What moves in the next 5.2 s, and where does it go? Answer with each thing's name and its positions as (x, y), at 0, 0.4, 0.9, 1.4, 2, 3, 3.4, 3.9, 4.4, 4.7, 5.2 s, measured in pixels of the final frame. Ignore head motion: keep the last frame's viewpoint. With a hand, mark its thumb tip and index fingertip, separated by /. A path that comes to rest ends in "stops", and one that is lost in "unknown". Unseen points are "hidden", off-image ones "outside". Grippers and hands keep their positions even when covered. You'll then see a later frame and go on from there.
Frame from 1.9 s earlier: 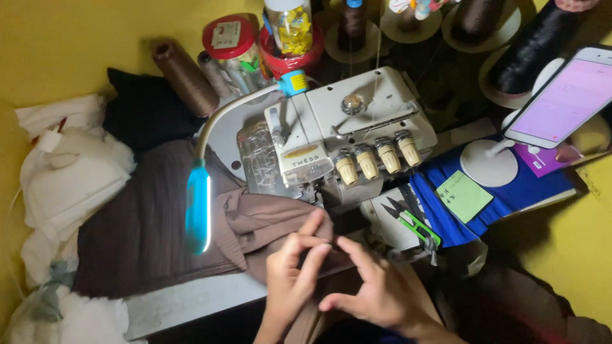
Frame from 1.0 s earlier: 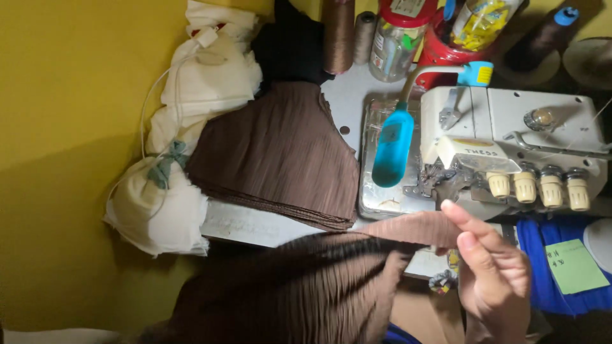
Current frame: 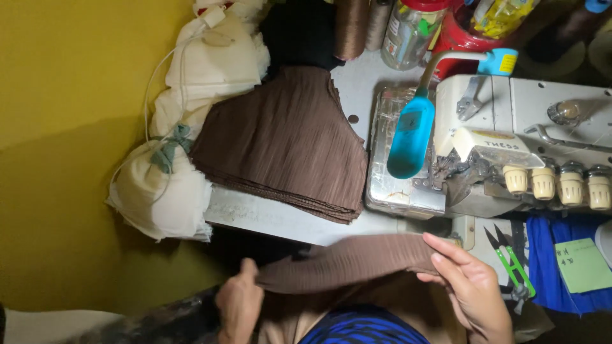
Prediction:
brown pleated fabric piece: (344, 265) (339, 279) (333, 265) (293, 171) (280, 136) (245, 143) stops
left hand: (247, 285)/(254, 268) (255, 280)/(255, 280) (219, 261)/(223, 248) (141, 151)/(141, 120) (183, 149)/(196, 124) (439, 322)/(425, 309) (451, 338)/(455, 331) outside outside outside outside
right hand: (433, 258)/(426, 238) (430, 266)/(421, 244) (448, 269)/(439, 241) (427, 194)/(421, 168) (346, 197)/(346, 168) (425, 326)/(424, 290) outside outside outside outside outside

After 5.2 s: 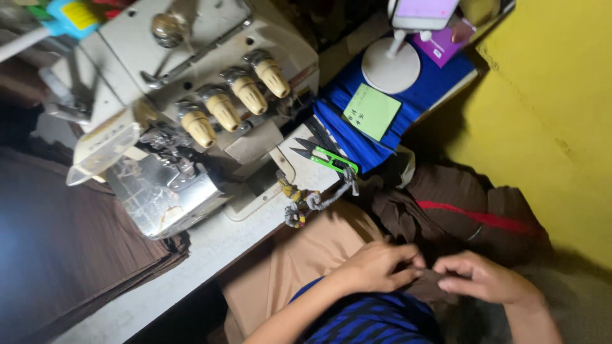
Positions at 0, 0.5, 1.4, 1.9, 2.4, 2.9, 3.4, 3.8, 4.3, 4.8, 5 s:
brown pleated fabric piece: (430, 285) (302, 334) (207, 244) (138, 240) (175, 225) (144, 210) (105, 200) (156, 194) (118, 210) (106, 208) (109, 208)
left hand: (417, 274)/(421, 267) (280, 340)/(280, 324) (117, 214)/(95, 208) (151, 217)/(129, 185) (135, 188)/(107, 150) (105, 126)/(83, 92) outside (186, 259)/(189, 275) (163, 238)/(141, 210) (141, 189)/(99, 153) (131, 164)/(87, 128)
right hand: (440, 283)/(445, 283) (328, 340)/(349, 331) (312, 230)/(299, 222) unknown

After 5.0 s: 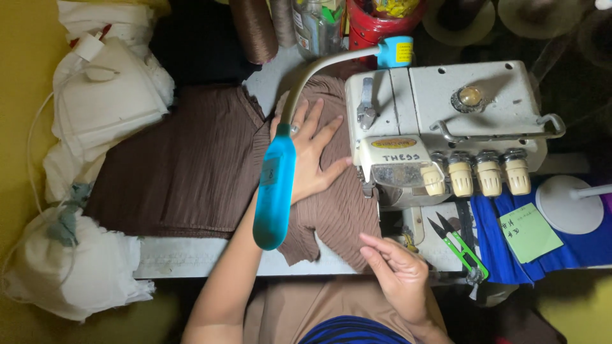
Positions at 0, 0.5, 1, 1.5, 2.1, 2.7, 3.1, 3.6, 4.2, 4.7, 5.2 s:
brown pleated fabric piece: (330, 186) (323, 169) (301, 175) (295, 183) (315, 199) (278, 193) (297, 190) (295, 199) (303, 207) (290, 206) (283, 204)
left hand: (351, 160)/(341, 118) (337, 108)/(327, 81) (264, 103)/(264, 105) (355, 245)/(359, 211) (339, 176)/(327, 154) (79, 133)/(58, 134) (317, 221)/(358, 199) (369, 211)/(365, 207) (361, 197)/(347, 199) (343, 194)/(332, 197) (361, 205)/(355, 206)
right hand: (365, 252)/(363, 235) (361, 223)/(360, 206) (333, 229)/(338, 210) (358, 265)/(356, 266) (355, 244)/(352, 242) (357, 248)/(355, 247) (360, 250)/(363, 232) (363, 255)/(369, 233) (384, 250)/(379, 234) (351, 259)/(362, 242) (358, 262)/(357, 245)

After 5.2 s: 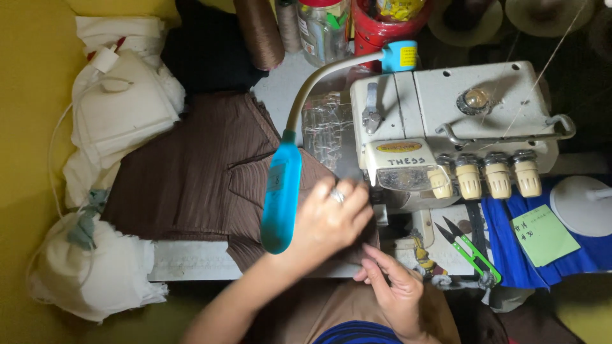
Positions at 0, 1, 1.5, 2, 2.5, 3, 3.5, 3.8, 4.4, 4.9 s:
brown pleated fabric piece: (292, 205) (275, 192) (271, 178) (249, 192) (246, 192) (215, 205) (229, 208) (211, 221) (323, 259) (351, 244)
green thread snips: (468, 248) (468, 248) (461, 248) (405, 247) (370, 235) (469, 242) stops
left hand: (368, 205)/(362, 206) (362, 209)/(347, 190) (340, 135)/(330, 118) (287, 156)/(286, 160) (302, 192)/(289, 191) (82, 189)/(110, 159) (281, 283)/(279, 287) (254, 300)/(253, 292) (335, 162)/(321, 162) (361, 242)/(359, 207)
right hand: (366, 263)/(366, 245) (385, 236)/(378, 216) (463, 264)/(471, 245) (403, 255)/(411, 234) (367, 243)/(371, 232) (464, 247)/(476, 239) (409, 255)/(409, 246) (290, 320)/(279, 248) (358, 290)/(344, 268) (374, 303)/(369, 307)

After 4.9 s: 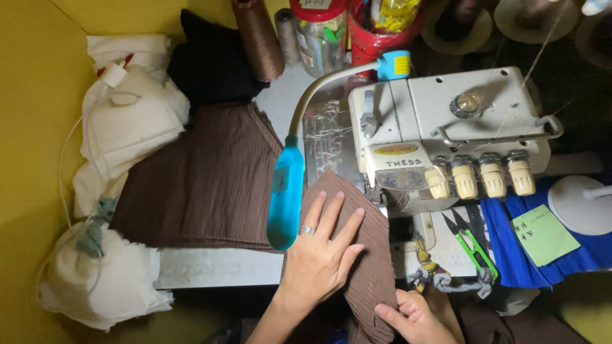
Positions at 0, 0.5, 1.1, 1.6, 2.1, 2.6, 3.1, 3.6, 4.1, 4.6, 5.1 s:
brown pleated fabric piece: (354, 248) (355, 250) (349, 235) (333, 215) (329, 218) (331, 219) (331, 237) (336, 243) (334, 246) (317, 232) (329, 238)
green thread snips: (471, 242) (471, 242) (471, 242) (471, 242) (471, 242) (471, 242) (462, 247) (421, 252) (364, 202) (402, 264) (464, 258)
left hand: (363, 245)/(361, 211) (360, 231)/(366, 203) (362, 204)/(355, 163) (347, 154)/(346, 129) (334, 132)/(332, 113) (300, 177)/(299, 172) (337, 202)/(324, 195) (336, 184)/(338, 175) (330, 189)/(339, 181) (239, 134)/(241, 132) (348, 178)/(338, 187)
right hand: (379, 308)/(373, 312) (376, 308)/(401, 318) (374, 306)/(400, 316) (383, 269)/(370, 275) (381, 257)/(368, 248) (382, 255)/(374, 258) (460, 264)/(471, 243) (411, 264)/(427, 238) (367, 205)/(368, 210) (397, 274)/(403, 252) (455, 265)/(465, 249)

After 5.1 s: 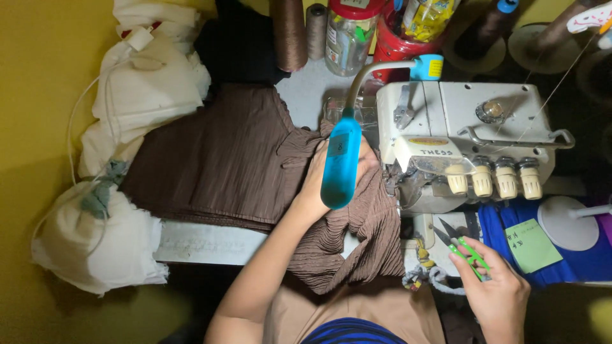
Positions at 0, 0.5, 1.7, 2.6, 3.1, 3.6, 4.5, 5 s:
brown pleated fabric piece: (349, 215) (344, 212) (349, 207) (357, 204) (357, 208) (352, 202) (362, 201) (362, 201)
green thread snips: (465, 249) (455, 253) (396, 204) (388, 257) (470, 247) (467, 239) (490, 242) (490, 242)
left hand: (374, 159)/(362, 168) (315, 138)/(318, 132) (351, 173)/(358, 166) (361, 167)/(357, 159) (346, 184)/(358, 161) (364, 193)/(366, 202) (356, 203)/(366, 185) (357, 186)/(348, 160)
right hand: (456, 255)/(467, 241) (448, 259)/(459, 242) (390, 205)/(399, 196) (384, 267)/(392, 251) (468, 257)/(476, 241) (460, 238)/(466, 225) (553, 104)/(571, 128) (528, 224)/(521, 227)

